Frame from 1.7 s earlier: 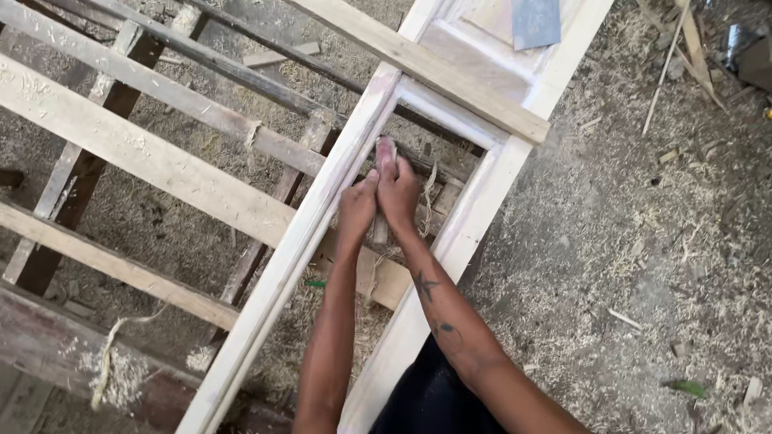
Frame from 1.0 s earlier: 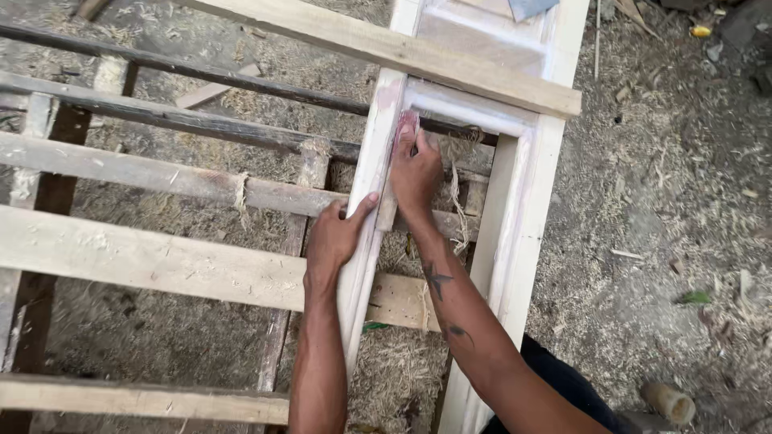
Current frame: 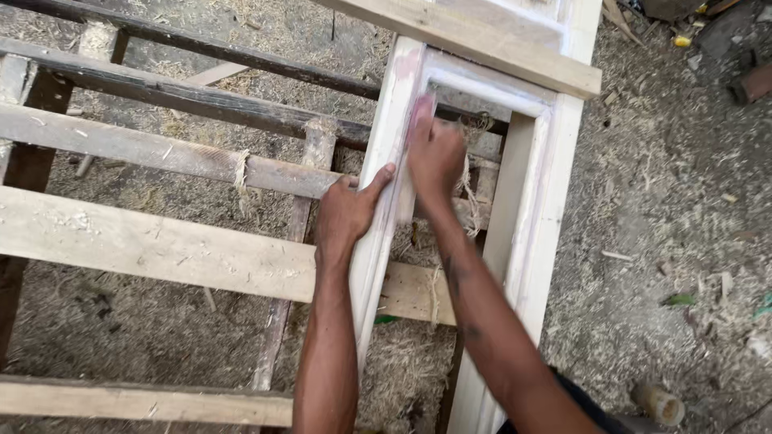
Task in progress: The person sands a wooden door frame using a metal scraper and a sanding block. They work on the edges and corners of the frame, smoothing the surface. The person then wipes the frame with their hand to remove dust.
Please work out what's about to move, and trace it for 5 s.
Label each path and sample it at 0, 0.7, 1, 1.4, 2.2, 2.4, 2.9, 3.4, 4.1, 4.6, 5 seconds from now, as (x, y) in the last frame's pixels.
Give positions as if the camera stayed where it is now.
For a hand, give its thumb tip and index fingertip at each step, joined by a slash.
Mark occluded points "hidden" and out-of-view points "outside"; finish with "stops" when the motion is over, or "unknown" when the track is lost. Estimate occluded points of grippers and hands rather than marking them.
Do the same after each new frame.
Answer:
wooden sanding block with red sandpaper: (415, 157) (413, 149) (411, 136) (405, 153) (403, 174) (407, 150) (408, 131) (403, 175) (404, 149) (408, 143) (400, 181)
left hand: (389, 177)/(358, 197) (385, 175)/(354, 193) (379, 174)/(351, 194) (379, 168)/(350, 191) (377, 168)/(356, 196) (378, 170)/(356, 196) (373, 169)/(354, 197) (378, 173)/(354, 197) (374, 172)/(355, 198) (372, 172)/(352, 200) (381, 169)/(355, 197)
right hand: (422, 122)/(417, 153) (421, 109)/(413, 135) (418, 90)/(411, 121) (416, 113)/(410, 146) (415, 116)/(410, 149) (418, 102)/(411, 133) (420, 95)/(412, 129) (418, 123)/(411, 155) (412, 98)/(422, 107) (413, 100)/(417, 115) (408, 121)/(417, 114)

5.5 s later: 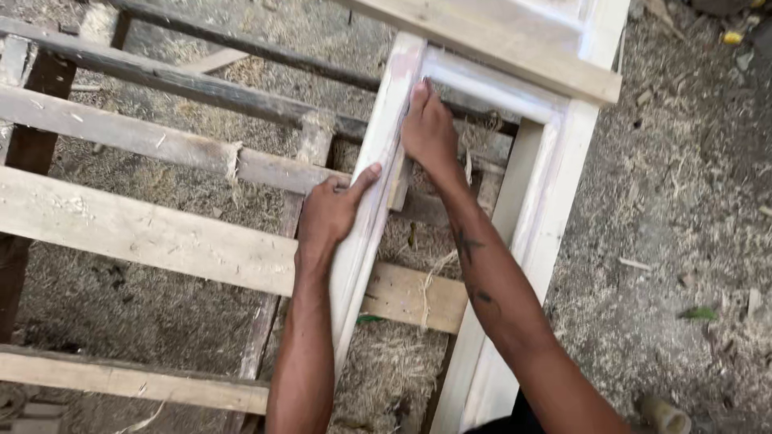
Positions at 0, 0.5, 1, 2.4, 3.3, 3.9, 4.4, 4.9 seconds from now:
wooden sanding block with red sandpaper: (410, 145) (408, 150) (401, 185) (400, 171) (392, 188) (394, 179) (393, 178) (408, 130)
right hand: (420, 91)/(414, 108) (418, 91)/(406, 112) (412, 111)/(412, 127) (409, 121)/(406, 127) (407, 113)/(400, 116) (407, 115)/(408, 130) (404, 116)/(405, 119) (422, 81)/(413, 100)

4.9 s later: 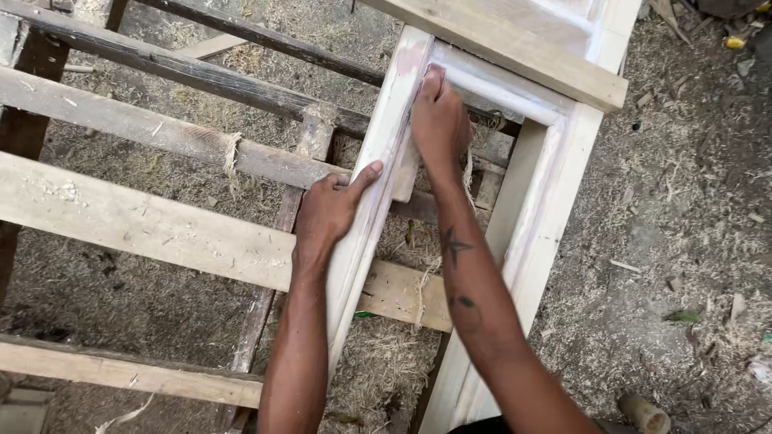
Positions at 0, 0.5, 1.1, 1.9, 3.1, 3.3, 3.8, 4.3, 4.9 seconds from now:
wooden sanding block with red sandpaper: (417, 133) (416, 146) (412, 167) (415, 135) (424, 156) (421, 135) (421, 141) (416, 163) (419, 168)
left hand: (376, 172)/(349, 194) (381, 170)/(354, 188) (379, 176)/(355, 196) (376, 181)/(360, 212) (381, 174)/(353, 194) (381, 170)/(341, 183) (380, 176)/(352, 193) stops
right hand: (434, 84)/(423, 102) (431, 87)/(425, 127) (427, 102)/(431, 135) (433, 84)/(435, 118) (434, 88)/(433, 119) (432, 83)/(432, 122) (435, 83)/(431, 115) (431, 102)/(426, 136) (436, 98)/(422, 133)

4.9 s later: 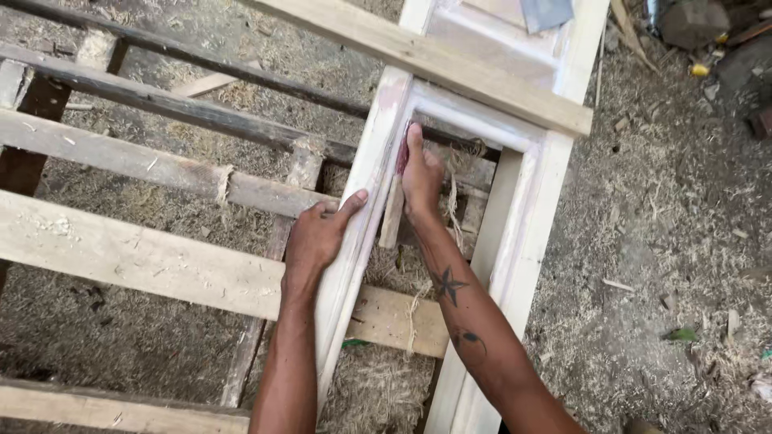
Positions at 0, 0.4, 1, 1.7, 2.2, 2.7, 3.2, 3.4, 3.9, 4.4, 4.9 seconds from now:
wooden sanding block with red sandpaper: (401, 184) (416, 160) (412, 145) (409, 147) (410, 156) (411, 152) (413, 158) (412, 147) (408, 149) (407, 149) (408, 158)
left hand: (361, 193)/(337, 211) (357, 194)/(326, 210) (349, 193)/(333, 218) (350, 197)/(324, 217) stops
right hand: (414, 120)/(402, 152) (423, 117)/(428, 136) (406, 104)/(423, 123) (406, 103)/(424, 128) (405, 111)/(419, 132) (406, 105)/(421, 130) (405, 106)/(422, 128) (406, 103)/(423, 128) (408, 109)/(418, 135) (409, 112)/(416, 136) (406, 117)/(418, 140)

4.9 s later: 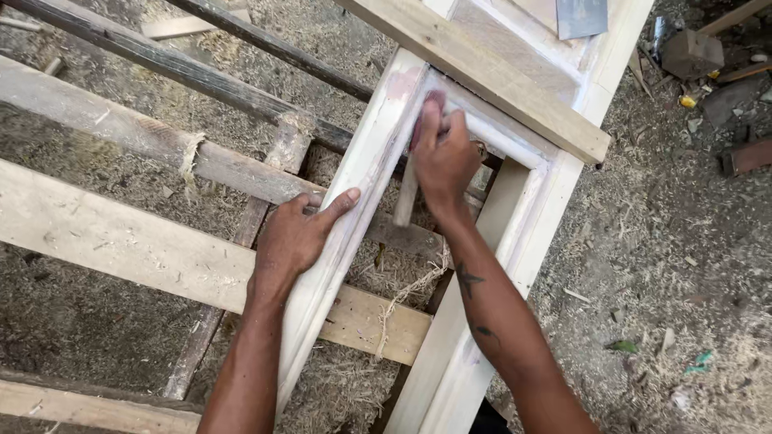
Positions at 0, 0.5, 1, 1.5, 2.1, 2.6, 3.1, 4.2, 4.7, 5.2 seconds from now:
wooden sanding block with red sandpaper: (419, 158) (425, 148) (428, 148) (425, 143) (431, 138) (432, 141) (427, 156) (426, 144) (429, 166) (428, 143)
left hand: (351, 197)/(320, 209) (357, 197)/(324, 211) (358, 196)/(314, 200) (421, 184)/(402, 163) (428, 151)/(422, 136) (432, 150)/(427, 138) (430, 154)/(431, 148) (423, 157)/(423, 152) (436, 170)/(433, 159) (437, 148)/(434, 138)
right hand: (427, 114)/(432, 140) (431, 101)/(440, 123) (432, 96)/(443, 118) (424, 99)/(449, 91) (436, 100)/(456, 107) (437, 104)/(454, 114) (429, 114)/(442, 127) (430, 104)/(443, 116) (437, 121)/(448, 126) (435, 106)/(443, 109)

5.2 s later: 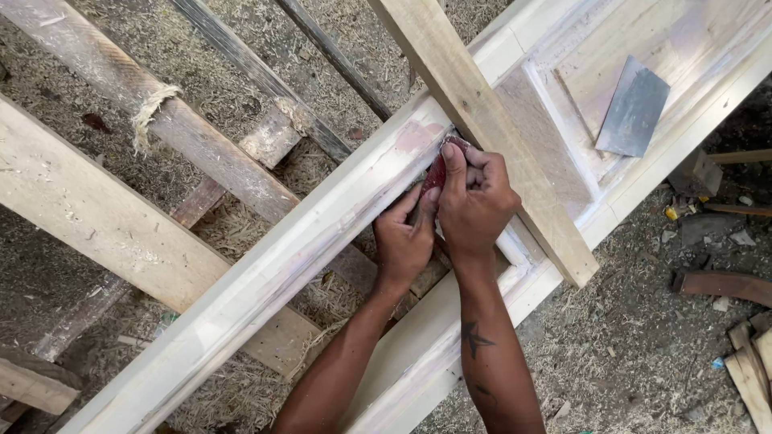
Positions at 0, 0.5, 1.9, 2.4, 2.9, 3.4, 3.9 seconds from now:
wooden sanding block with red sandpaper: (431, 187) (437, 197) (425, 210) (425, 221) (424, 182) (408, 200) (401, 196)
left hand: (438, 197)/(440, 181) (441, 198)/(439, 187) (430, 220)/(427, 207) (404, 234)/(401, 227) (324, 221)/(295, 220) (335, 239)/(323, 220) outside
right hand: (455, 152)/(462, 158) (461, 151)/(465, 165) (447, 188)/(450, 185) (453, 182)/(457, 169) (459, 146)/(473, 140) (441, 157)/(454, 153) (435, 152)/(449, 143)

